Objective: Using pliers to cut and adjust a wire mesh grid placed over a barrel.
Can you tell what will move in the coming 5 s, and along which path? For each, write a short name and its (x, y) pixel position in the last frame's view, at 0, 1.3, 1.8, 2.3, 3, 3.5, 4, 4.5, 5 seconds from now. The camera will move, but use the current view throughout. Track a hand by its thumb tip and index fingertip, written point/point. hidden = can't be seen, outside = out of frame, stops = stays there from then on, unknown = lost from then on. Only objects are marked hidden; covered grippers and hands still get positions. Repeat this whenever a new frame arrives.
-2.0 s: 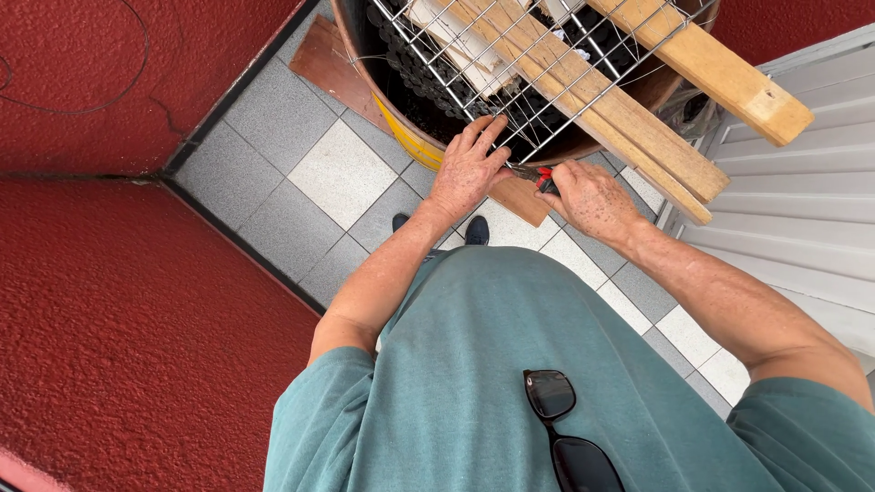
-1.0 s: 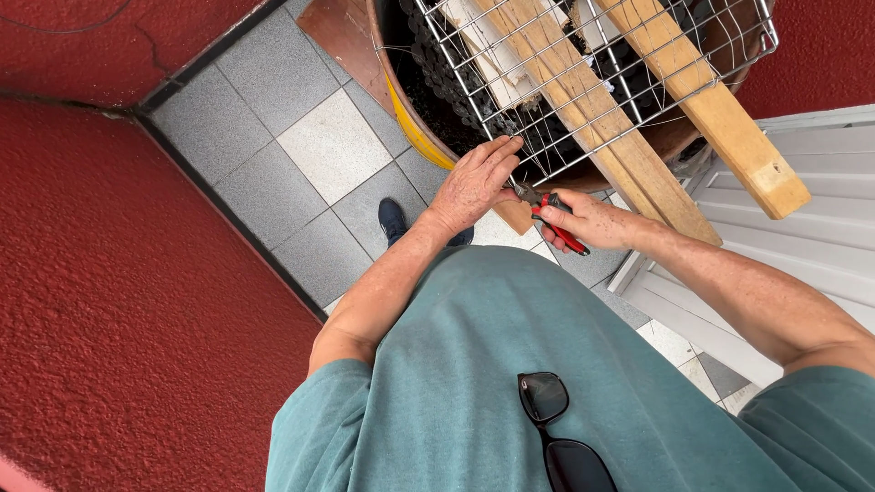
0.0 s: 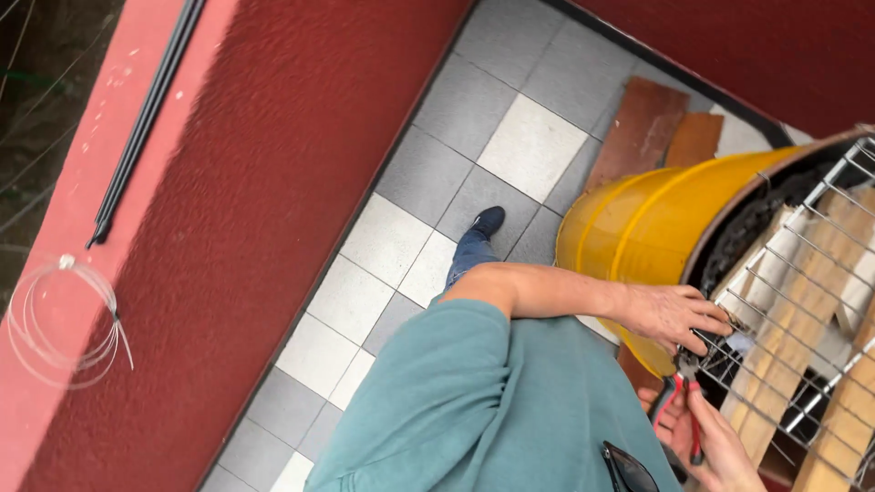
red and black cutting pliers: (682, 399) hidden hidden (638, 261) (512, 147) (480, 129) (468, 176) (457, 193) (467, 194)
left hand: (666, 359)/(699, 354) (524, 191)/(526, 181) (475, 207)/(475, 196) (512, 195)/(507, 185) (405, 76)/(401, 65) (421, 71)/(420, 58) (457, 113)/(477, 96) (451, 145)/(478, 128) (451, 151)/(478, 138)

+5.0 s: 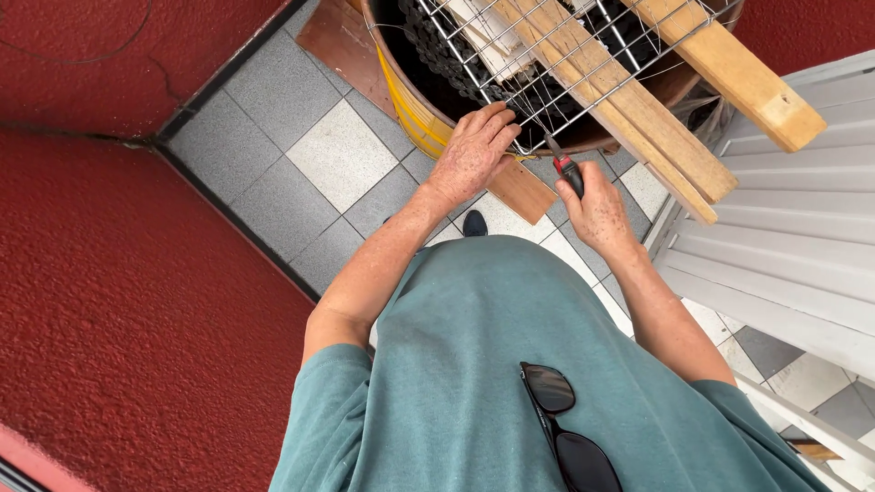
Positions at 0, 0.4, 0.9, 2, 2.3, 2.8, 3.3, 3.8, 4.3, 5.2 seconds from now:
red and black cutting pliers: (565, 165) (571, 161) (558, 137) (590, 143) (575, 165) (537, 192) (522, 193) (507, 191) (508, 194) (523, 180)
left hand: (508, 163)/(517, 127) (510, 157)/(517, 137) (514, 147)/(511, 129) (514, 145)/(509, 135) (516, 146)/(508, 145) (491, 150)/(497, 143) (482, 152)/(502, 135) (486, 157)/(497, 141) (485, 149)/(492, 140) (477, 164)/(492, 138)
right hand: (559, 182)/(575, 175) (569, 184)/(587, 174) (576, 157)/(583, 143) (581, 132)/(596, 143) (573, 162)/(581, 167) (550, 173)/(535, 194) (519, 208)/(519, 202) (507, 214)/(503, 194) (509, 219)/(500, 192) (519, 199)/(519, 190)

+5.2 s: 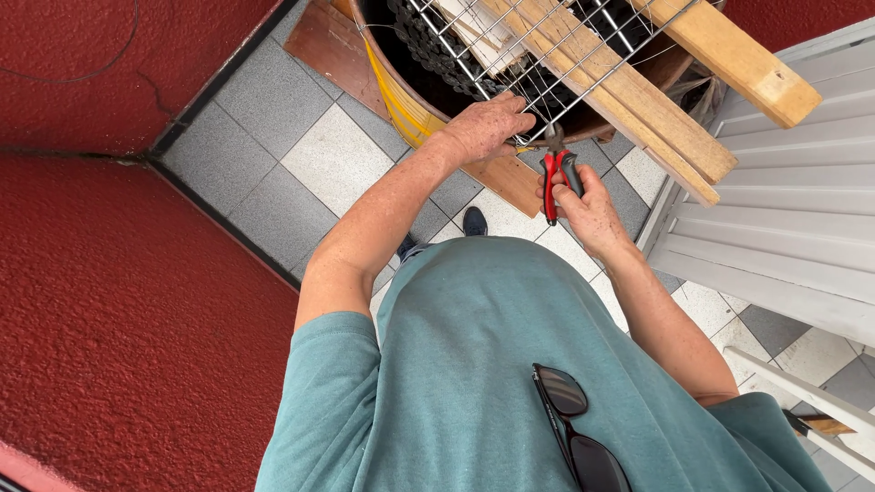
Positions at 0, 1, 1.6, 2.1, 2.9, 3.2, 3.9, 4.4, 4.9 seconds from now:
red and black cutting pliers: (558, 168) (562, 159) (563, 155) (560, 141) (564, 138) (569, 140) (571, 164) (557, 170) (553, 173)
left hand: (507, 155)/(521, 129) (518, 156)/(523, 115) (521, 153)/(520, 114) (522, 154)/(522, 118) (519, 154)/(530, 109) (501, 118)/(506, 79) (510, 86)/(500, 59) stops
right hand: (555, 187)/(554, 178) (562, 184)/(575, 164) (570, 176)/(583, 157) (578, 162)/(589, 142) (570, 151)/(599, 138) (576, 153)/(599, 144) (567, 152)/(562, 170) (556, 171)/(552, 182) (561, 165)/(548, 182)

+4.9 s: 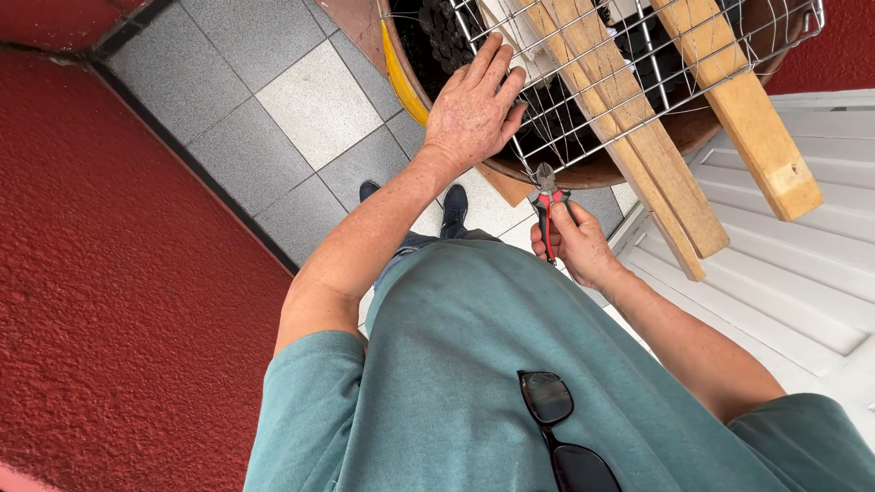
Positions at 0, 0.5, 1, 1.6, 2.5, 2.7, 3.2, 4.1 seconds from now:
red and black cutting pliers: (548, 206) (548, 207) (548, 207) (551, 212) (563, 217) stops
left hand: (521, 105)/(517, 68) (521, 106)/(517, 70) (522, 108)/(519, 72) (522, 110)/(517, 74) (528, 115)/(524, 82) (530, 118)/(528, 85) stops
right hand: (558, 201)/(541, 213) (560, 201)/(541, 217) (555, 204)/(536, 217) (556, 212)/(537, 215) (555, 241)/(580, 237) (557, 245)/(580, 237) (556, 250)/(579, 243) (551, 240)/(578, 240)

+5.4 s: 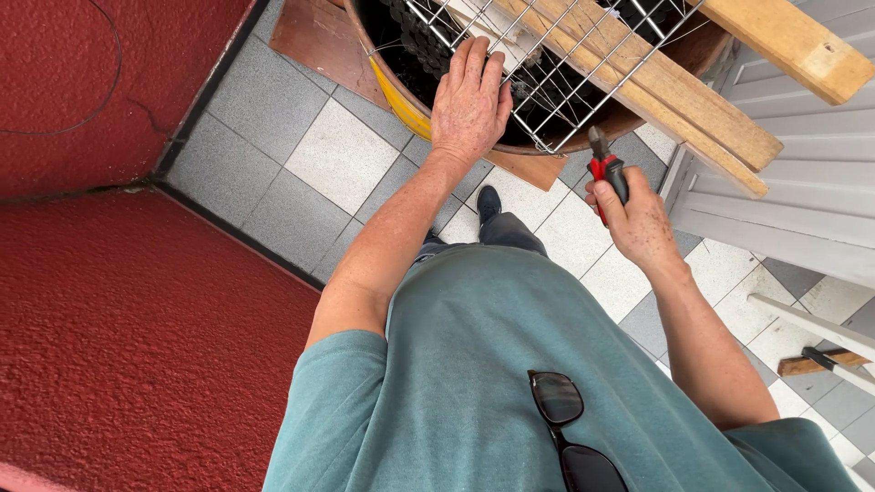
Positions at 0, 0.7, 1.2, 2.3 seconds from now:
red and black cutting pliers: (606, 169) (566, 160) (565, 163) (605, 187)
left hand: (506, 83)/(498, 56) (500, 111)/(485, 112) (518, 192)/(527, 131) (508, 162)/(518, 150)
right hand: (591, 185)/(605, 191) (552, 172)/(568, 146) (552, 178)/(576, 154) (593, 200)/(605, 187)

